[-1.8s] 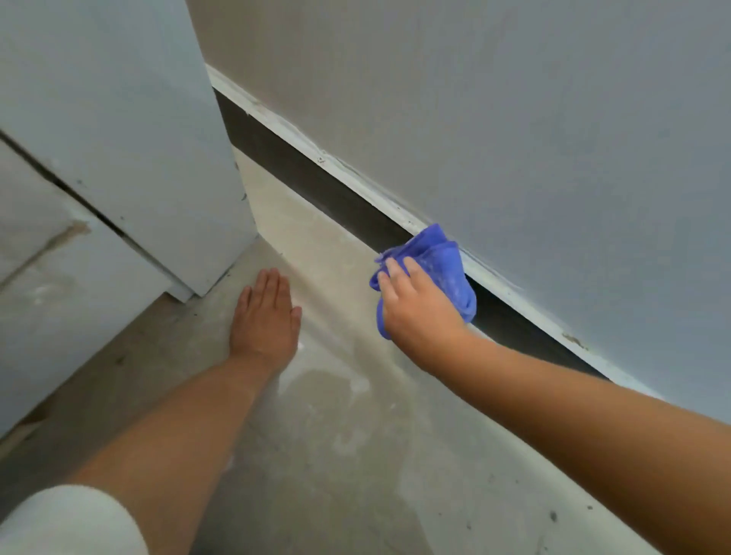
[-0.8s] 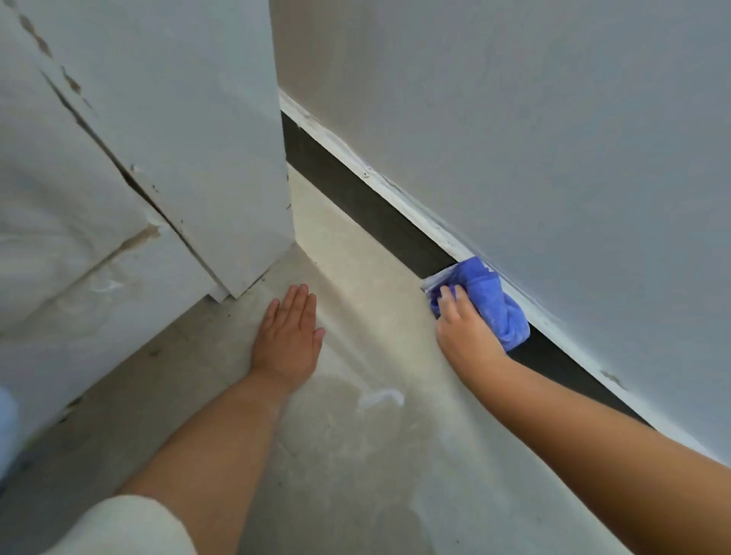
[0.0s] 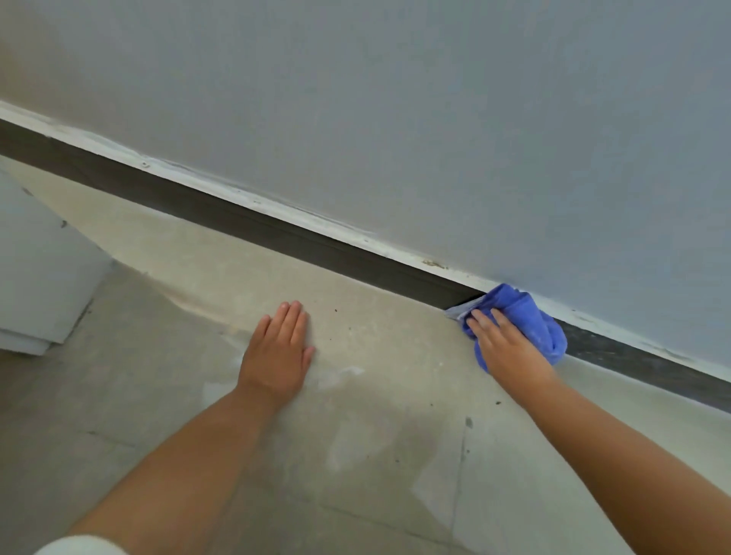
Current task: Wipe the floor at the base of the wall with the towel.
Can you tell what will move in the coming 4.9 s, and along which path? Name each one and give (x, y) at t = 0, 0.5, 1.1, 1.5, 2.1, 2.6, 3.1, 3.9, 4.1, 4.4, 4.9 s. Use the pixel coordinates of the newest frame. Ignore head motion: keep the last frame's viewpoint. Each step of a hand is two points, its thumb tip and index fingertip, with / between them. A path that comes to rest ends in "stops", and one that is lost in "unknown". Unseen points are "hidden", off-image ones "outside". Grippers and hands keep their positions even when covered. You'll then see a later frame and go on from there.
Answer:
blue towel: (515, 325) (485, 325) (543, 354) (500, 328) (501, 341) (490, 322) (553, 349) (525, 359) (460, 321) (503, 324) (589, 401)
left hand: (305, 352)/(287, 339) (325, 343)/(303, 315) (388, 352)/(371, 331) (405, 346)/(376, 337) (402, 355)/(370, 353) (401, 349)/(391, 313) (420, 354)/(416, 316) (422, 373)/(390, 369) (399, 384)/(374, 376) (394, 357)/(367, 317) (426, 361)/(413, 314)
right hand: (484, 352)/(461, 318) (451, 343)/(435, 305) (515, 377)/(497, 338) (472, 343)/(453, 312) (482, 386)/(469, 352) (469, 338)/(452, 318) (536, 380)/(519, 362) (525, 408)/(512, 389) (458, 390)/(451, 370) (505, 398)/(499, 372) (598, 465)/(571, 414)

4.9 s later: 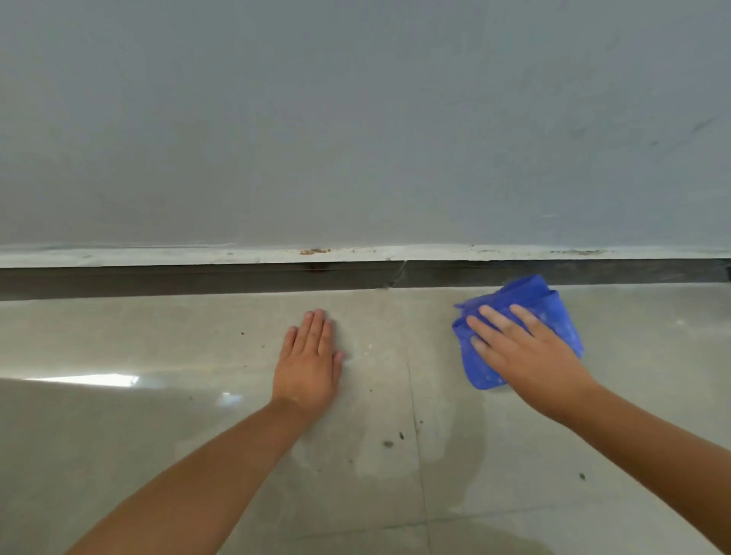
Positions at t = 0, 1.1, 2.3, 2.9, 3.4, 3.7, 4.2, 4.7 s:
blue towel: (519, 327) (557, 309) (592, 287) (600, 283) (641, 296) (561, 284) (625, 285) (599, 287)
left hand: (338, 354)/(325, 306) (361, 356)/(346, 351) (446, 355)/(422, 319) (477, 329)/(449, 299) (497, 316)/(481, 286) (516, 320)/(473, 302) (519, 318)/(474, 290) (513, 327)/(493, 295)
right hand: (544, 386)/(506, 347) (575, 370)/(542, 334) (576, 324)/(540, 298) (587, 315)/(555, 294) (618, 327)/(580, 298) (539, 315)/(506, 288) (608, 312)/(578, 282) (585, 306)/(560, 284)

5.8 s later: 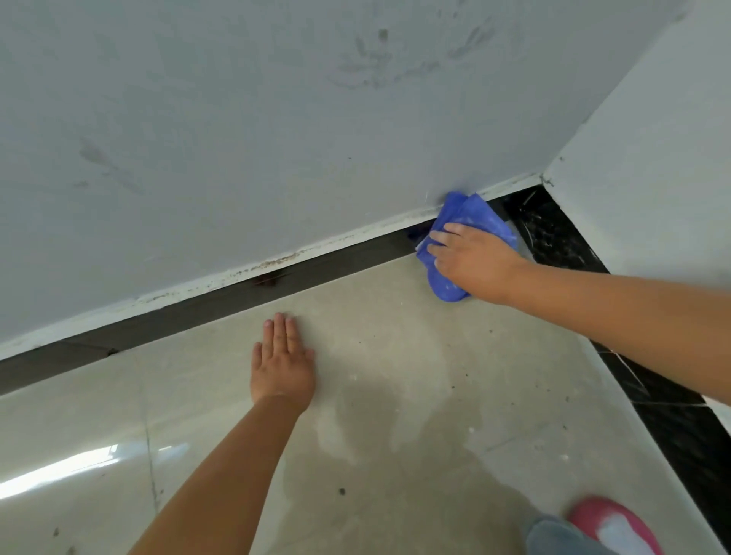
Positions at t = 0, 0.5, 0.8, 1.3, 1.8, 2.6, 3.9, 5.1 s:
blue towel: (466, 240) (456, 240) (487, 232) (460, 240) (506, 229) (522, 223) (537, 243) (594, 366)
right hand: (461, 270)/(438, 252) (451, 265)/(423, 250) (478, 262)/(446, 240) (464, 276)/(437, 260) (500, 260)/(473, 235) (502, 253)/(491, 241) (523, 269)/(509, 233) (549, 382)/(544, 321)

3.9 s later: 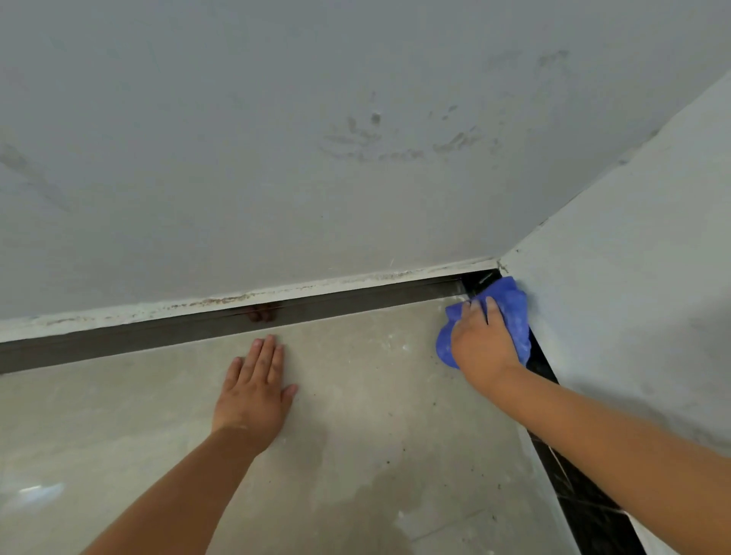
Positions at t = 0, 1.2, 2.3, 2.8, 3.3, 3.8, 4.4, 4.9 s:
blue towel: (489, 323) (531, 466) (496, 372) (507, 354) (542, 413) (556, 427) (553, 429) (569, 463)
left hand: (296, 364)/(275, 328) (311, 413)/(320, 367) (414, 363)/(429, 329) (400, 365)/(384, 349) (399, 371)/(388, 348) (416, 363)/(430, 319) (430, 392)/(407, 371) (422, 384)/(409, 358)
right hand: (473, 346)/(464, 308) (487, 477)/(488, 409) (461, 377)/(467, 335) (460, 345)/(460, 341) (518, 400)/(494, 390) (507, 386)/(518, 379) (511, 423)/(522, 386) (528, 469)/(542, 416)

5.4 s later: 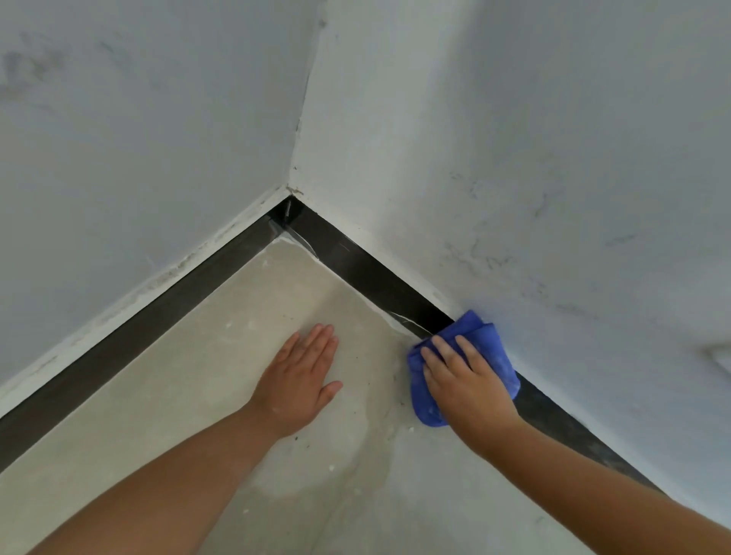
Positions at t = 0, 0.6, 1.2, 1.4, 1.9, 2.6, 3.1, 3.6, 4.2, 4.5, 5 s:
blue towel: (464, 365) (482, 373) (498, 380) (548, 422) (482, 373) (472, 347) (556, 438) (514, 392) (491, 376) (490, 376) (552, 420)
left hand: (343, 364)/(322, 342) (343, 370)/(319, 352) (352, 371)/(323, 352) (357, 376)/(337, 349) (390, 401)/(377, 373) (390, 398)/(371, 387) (391, 402)/(375, 377) (409, 394)/(396, 354) (432, 454)/(416, 406) (419, 428)/(401, 383) unknown

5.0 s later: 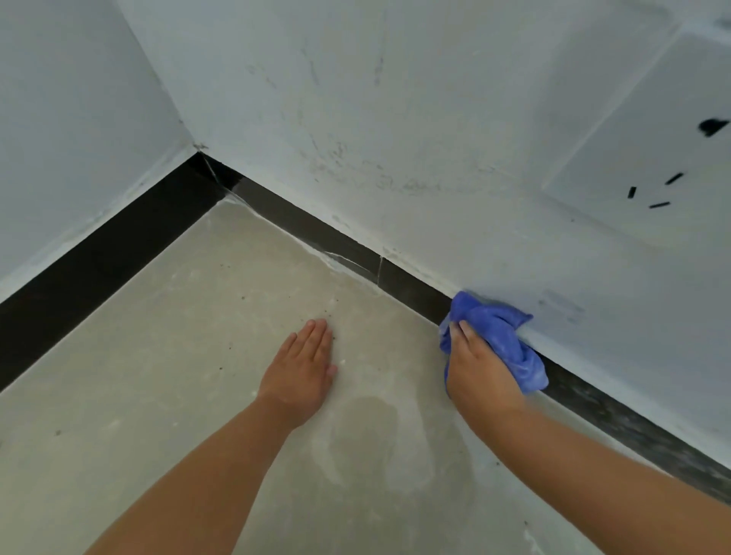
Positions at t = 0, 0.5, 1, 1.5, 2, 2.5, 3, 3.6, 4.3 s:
blue towel: (495, 342) (452, 332) (473, 344) (558, 393) (497, 348) (604, 433) (525, 354) (533, 398) (659, 492)
right hand: (507, 377)/(498, 367) (424, 345)/(419, 308) (438, 357)/(436, 321) (523, 419)/(514, 379) (465, 367)/(462, 341) (565, 451)/(560, 410) (494, 391)/(493, 361) (510, 473)/(511, 447) (622, 515)/(620, 510)

